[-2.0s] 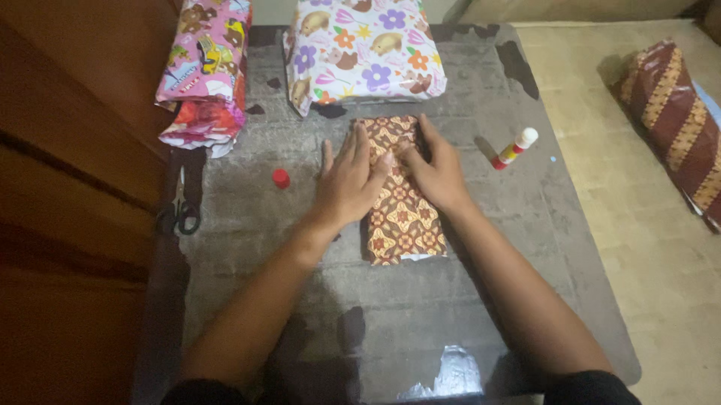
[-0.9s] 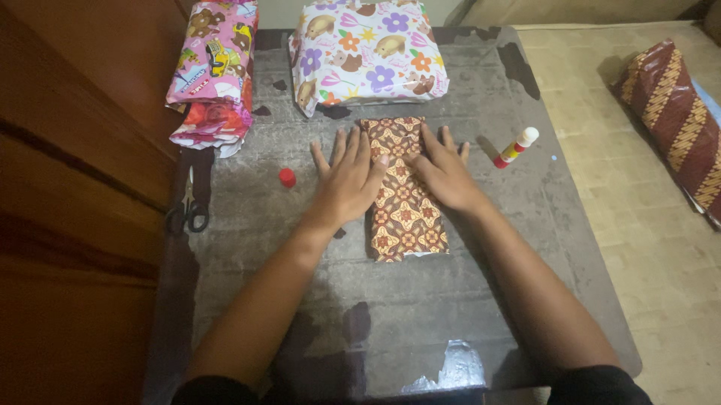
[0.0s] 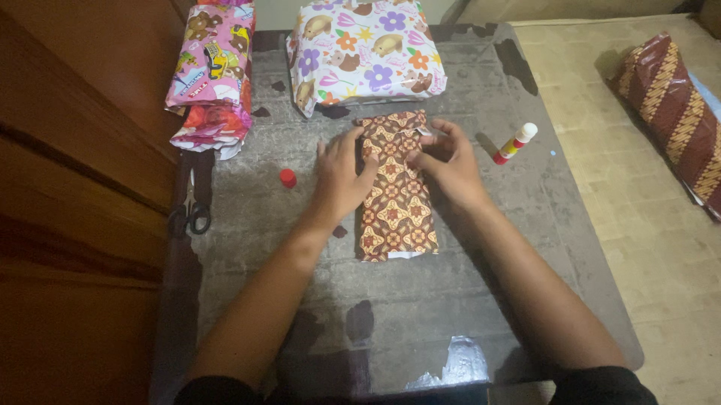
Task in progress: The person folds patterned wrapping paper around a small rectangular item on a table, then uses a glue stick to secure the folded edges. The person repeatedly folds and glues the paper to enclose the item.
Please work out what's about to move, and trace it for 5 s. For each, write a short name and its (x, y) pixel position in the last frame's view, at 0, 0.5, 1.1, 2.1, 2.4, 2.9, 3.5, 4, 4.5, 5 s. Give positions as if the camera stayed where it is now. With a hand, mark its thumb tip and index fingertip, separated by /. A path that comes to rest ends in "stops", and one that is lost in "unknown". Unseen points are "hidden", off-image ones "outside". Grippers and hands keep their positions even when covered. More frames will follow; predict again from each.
brown batik-wrapped package: (395, 188) (421, 190) (413, 193) stops
glue stick: (514, 144) (514, 144) (514, 144) (516, 136) (469, 103) (393, 113) (397, 113) (395, 115) (395, 124) (408, 118)
left hand: (373, 157)/(360, 129) (389, 169)/(377, 134) (373, 141)/(364, 126) (356, 134)/(359, 130) (356, 136)/(360, 127) (355, 135)/(357, 130) (365, 139)/(359, 111) (362, 137)/(363, 115) stops
right hand: (413, 156)/(431, 123) (407, 166)/(406, 120) (401, 167)/(392, 129) (507, 150)/(505, 142) (472, 119)/(464, 108) (392, 116)/(393, 105) (393, 116)/(395, 108) (392, 118)/(393, 115) (391, 124)/(392, 119) (410, 117)/(409, 112)

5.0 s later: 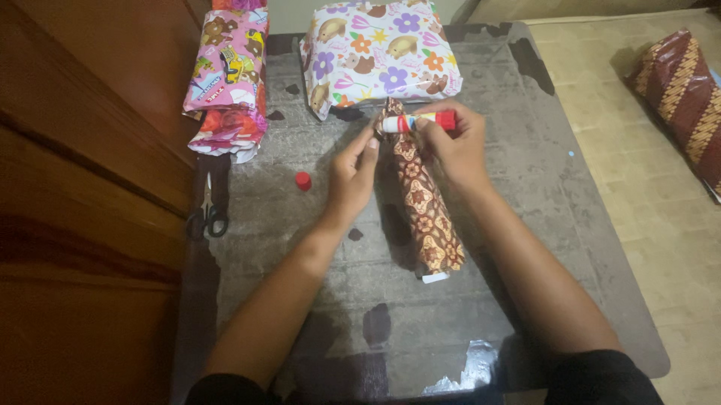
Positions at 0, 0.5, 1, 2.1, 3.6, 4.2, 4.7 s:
brown batik-wrapped package: (420, 195) (414, 195) (414, 196) (393, 199) (387, 196) stops
left hand: (376, 140)/(374, 119) (382, 150)/(375, 120) (379, 160)/(371, 123) (372, 144)/(375, 120) (374, 147)/(376, 111) (375, 153)/(369, 108) (379, 154)/(375, 112)
right hand: (422, 120)/(421, 116) (406, 120)/(406, 102) (405, 127)/(401, 117) (406, 119)/(402, 106) (414, 117)/(407, 108) (432, 112)/(406, 115) (414, 119)/(407, 108)

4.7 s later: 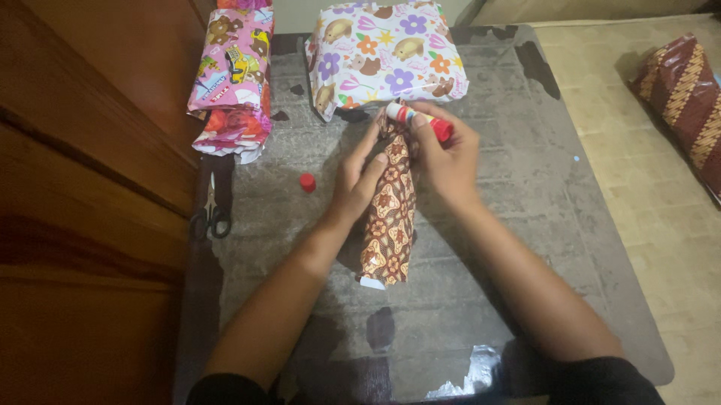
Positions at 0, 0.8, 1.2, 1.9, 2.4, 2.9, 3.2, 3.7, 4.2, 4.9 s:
right hand: (418, 121)/(412, 110) (421, 123)/(405, 120) (430, 109)/(418, 103) (417, 120)/(407, 110) (411, 126)/(400, 116) (447, 109)/(418, 116) (420, 116)/(412, 106) (413, 123)/(404, 112) (422, 127)/(409, 124) (423, 121)/(418, 112)

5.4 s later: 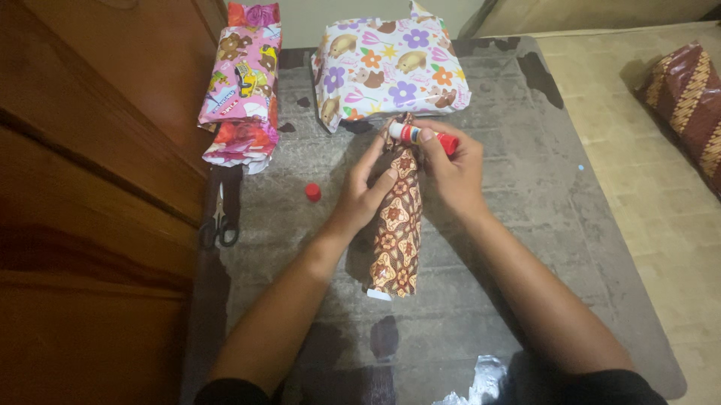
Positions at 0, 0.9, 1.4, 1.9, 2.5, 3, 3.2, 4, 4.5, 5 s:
glue stick: (422, 136) (433, 129) (433, 131) (428, 139) (441, 140) (439, 133) (437, 133) (429, 143) (440, 127) (430, 131)
right hand: (425, 132)/(414, 124) (446, 123)/(431, 123) (432, 128)/(422, 122) (431, 134)/(417, 130) (455, 135)/(440, 136) (433, 131)/(425, 123) (431, 131)/(422, 123) (434, 140)/(418, 138) (443, 124)/(433, 117) (427, 132)/(418, 121)

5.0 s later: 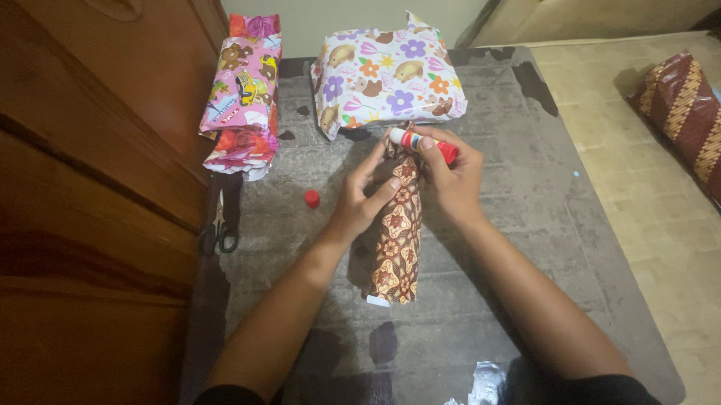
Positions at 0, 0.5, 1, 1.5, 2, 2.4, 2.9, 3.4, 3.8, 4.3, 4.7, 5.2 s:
brown batik-wrapped package: (399, 215) (400, 216) (397, 215) (397, 216) (397, 215) (397, 217) (395, 215) (393, 223) (392, 225) (391, 226) (382, 226) (382, 230)
glue stick: (422, 144) (421, 147) (425, 150) (459, 127) (462, 134) stops
left hand: (396, 181)/(387, 134) (397, 182)/(385, 138) (393, 181)/(384, 138) (393, 182)/(382, 143) (392, 180)/(381, 144) (392, 181)/(379, 145) (388, 180)/(384, 139) (377, 165)/(384, 146) (381, 164)/(377, 135) (372, 157)/(384, 137) (369, 150)/(372, 139) (360, 146)/(370, 124)
right hand: (423, 141)/(414, 130) (421, 144)/(412, 136) (444, 136)/(416, 141) (454, 139)/(461, 123) (454, 144)/(466, 127) (475, 141)/(484, 125) (414, 153)/(414, 133) (408, 164)/(403, 152) (405, 163)/(399, 137) (403, 162)/(398, 136) (393, 170)/(390, 150) (384, 178)/(387, 165)

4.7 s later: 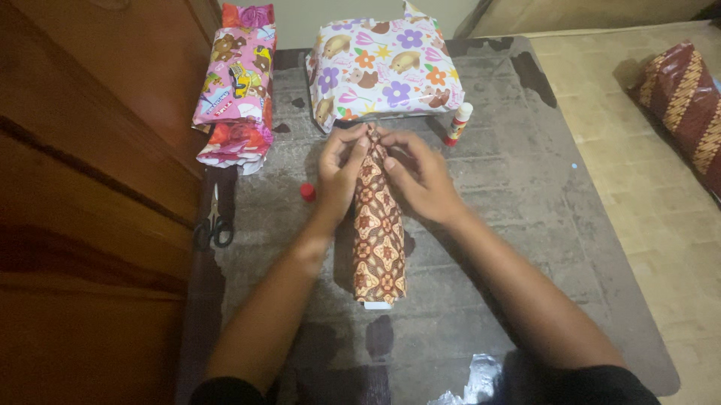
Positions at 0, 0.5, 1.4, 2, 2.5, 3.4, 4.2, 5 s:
brown batik-wrapped package: (377, 217) (377, 221) (378, 228) (380, 230) (381, 228) (388, 225) (412, 180) (415, 186)
left hand: (364, 141)/(368, 130) (355, 137)/(365, 114) (353, 134)/(368, 135) (355, 139)/(374, 136) (351, 142)/(375, 129) (351, 141)/(361, 138) (350, 139)/(323, 113) (439, 224)/(439, 162)
right hand: (388, 161)/(385, 140) (380, 169)/(382, 156) (375, 177)/(378, 173) (381, 175)/(384, 175) (382, 177)/(385, 176) (388, 185)/(386, 176) (449, 222)/(467, 142) (459, 185)/(464, 163)

